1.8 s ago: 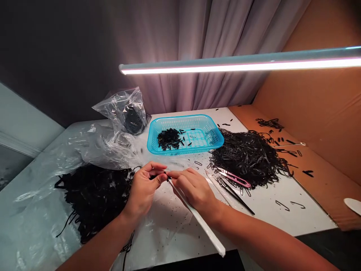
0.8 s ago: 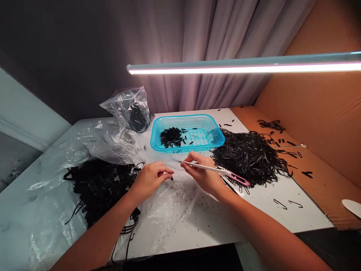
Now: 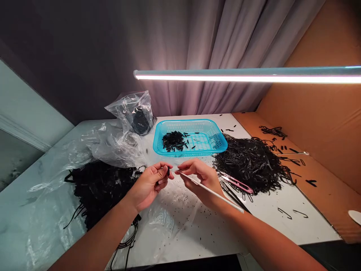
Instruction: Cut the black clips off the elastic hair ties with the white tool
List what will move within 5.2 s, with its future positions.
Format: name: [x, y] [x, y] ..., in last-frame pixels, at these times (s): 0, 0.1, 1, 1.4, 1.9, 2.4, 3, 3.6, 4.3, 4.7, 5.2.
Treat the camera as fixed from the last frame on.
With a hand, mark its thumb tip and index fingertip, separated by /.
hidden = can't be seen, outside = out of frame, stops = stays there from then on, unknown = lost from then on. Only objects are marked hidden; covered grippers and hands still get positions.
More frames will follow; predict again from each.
white craft knife: [210, 191] [207, 194] [199, 206] [199, 213] [204, 198] [202, 200] [208, 191] [207, 173] [213, 154] [197, 173] [203, 167]
left hand: [169, 166]/[172, 168] [170, 168]/[171, 170] [173, 169]/[171, 177] [174, 171]/[172, 178] [171, 168]/[169, 173] [172, 170]/[169, 173] [171, 173]/[171, 175] [173, 170]/[176, 172] [169, 163]/[171, 161] [189, 124]/[191, 127] [139, 161]/[139, 167]
right hand: [184, 179]/[185, 179] [182, 181]/[183, 182] [179, 182]/[177, 185] [178, 182]/[176, 185] [180, 183]/[178, 183] [180, 183]/[181, 186] [186, 170]/[184, 173] [186, 168]/[189, 172] [192, 165]/[195, 170] [181, 183]/[189, 186] [184, 174]/[190, 177]

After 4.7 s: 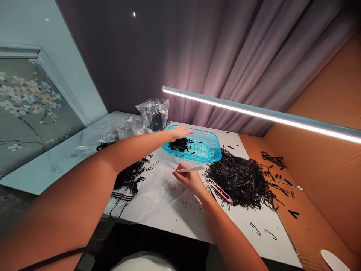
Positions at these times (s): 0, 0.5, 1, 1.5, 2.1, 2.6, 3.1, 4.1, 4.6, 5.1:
white craft knife: [189, 169] [194, 167] [194, 163] [189, 167] [192, 164] [194, 165] [194, 172] [192, 168] [192, 171] [192, 172]
bunch of black elastic ties with clips: hidden hidden hidden [158, 168] [168, 172] [162, 169] [160, 169] [160, 167] [163, 170] [163, 169]
left hand: [194, 132]/[195, 135] [150, 149]/[149, 153] [133, 152]/[137, 151] [161, 159]/[163, 156] [168, 172]/[168, 175] [172, 166]/[172, 170] [169, 162]/[168, 169] [169, 166]/[165, 160] [170, 167]/[169, 160] [169, 166]/[172, 159]
right hand: [175, 173]/[180, 177] [179, 167]/[183, 172] [177, 160]/[179, 164] [169, 162]/[174, 166] [174, 166]/[179, 168] [178, 163]/[181, 167] [177, 165]/[178, 167] [176, 164]/[180, 169] [175, 164]/[178, 170] [175, 164]/[176, 168]

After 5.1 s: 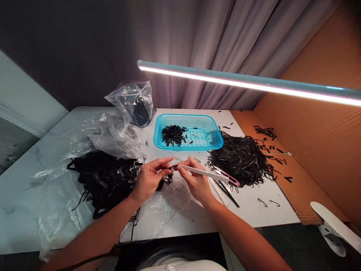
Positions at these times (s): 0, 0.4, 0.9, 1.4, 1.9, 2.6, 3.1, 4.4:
white craft knife: [201, 172] [212, 163] [204, 164] [203, 169] [202, 169] [202, 166] [202, 168] [199, 164]
left hand: [173, 171]/[174, 160] [163, 160]/[162, 158] [177, 174]/[176, 174] [175, 170]/[170, 174] [175, 170]/[171, 169] [175, 169]/[172, 167] [176, 171]/[170, 168] [171, 166]/[174, 164]
right hand: [179, 167]/[181, 171] [193, 159]/[199, 164] [188, 162]/[192, 165] [181, 168]/[186, 170] [181, 167]/[184, 171] [182, 165]/[186, 169] stops

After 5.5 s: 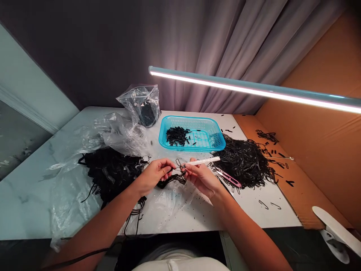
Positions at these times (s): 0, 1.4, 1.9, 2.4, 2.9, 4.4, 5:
white craft knife: [200, 162] [204, 171] [207, 163] [204, 173] [202, 171] [204, 162] [202, 168]
left hand: [174, 168]/[175, 170] [172, 164]/[169, 162] [180, 173]/[181, 170] [176, 173]/[175, 169] [176, 173]/[172, 171] [167, 160]/[167, 158] [177, 170]/[173, 163]
right hand: [185, 165]/[189, 167] [183, 165]/[185, 167] [192, 159]/[195, 162] [183, 169]/[186, 172] [181, 170]/[185, 173] [185, 165]/[193, 169] [182, 166]/[183, 170]

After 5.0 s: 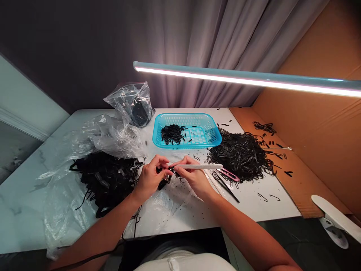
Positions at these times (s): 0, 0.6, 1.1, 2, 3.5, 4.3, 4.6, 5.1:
white craft knife: [197, 166] [197, 165] [200, 164] [191, 161] [189, 159] [199, 156] stops
bunch of black elastic ties with clips: [168, 176] [168, 177] [168, 176] [172, 183] [176, 182] [173, 172] [173, 173] [172, 175]
left hand: [172, 171]/[167, 164] [172, 171]/[167, 165] [170, 166]/[171, 160] [171, 167]/[170, 171] [174, 166]/[182, 163] [171, 168]/[172, 163] stops
right hand: [176, 166]/[178, 170] [177, 166]/[181, 170] [178, 164]/[184, 168] [181, 168]/[182, 172] [181, 168]/[181, 173] [182, 162]/[183, 165] [180, 164]/[184, 167] [179, 163]/[182, 166]

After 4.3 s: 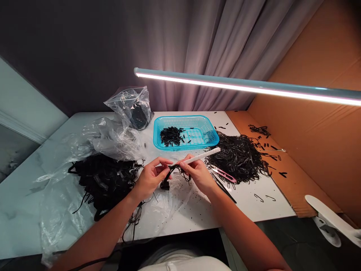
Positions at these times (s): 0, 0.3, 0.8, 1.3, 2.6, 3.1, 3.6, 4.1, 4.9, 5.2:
left hand: [170, 170]/[171, 164] [174, 172]/[173, 166] [174, 173]/[172, 163] [171, 170]/[171, 164] [172, 171]/[171, 165] [172, 172]/[170, 166] [173, 173]/[173, 160] [171, 170]/[174, 166] [161, 159]/[159, 160] [174, 172]/[177, 161]

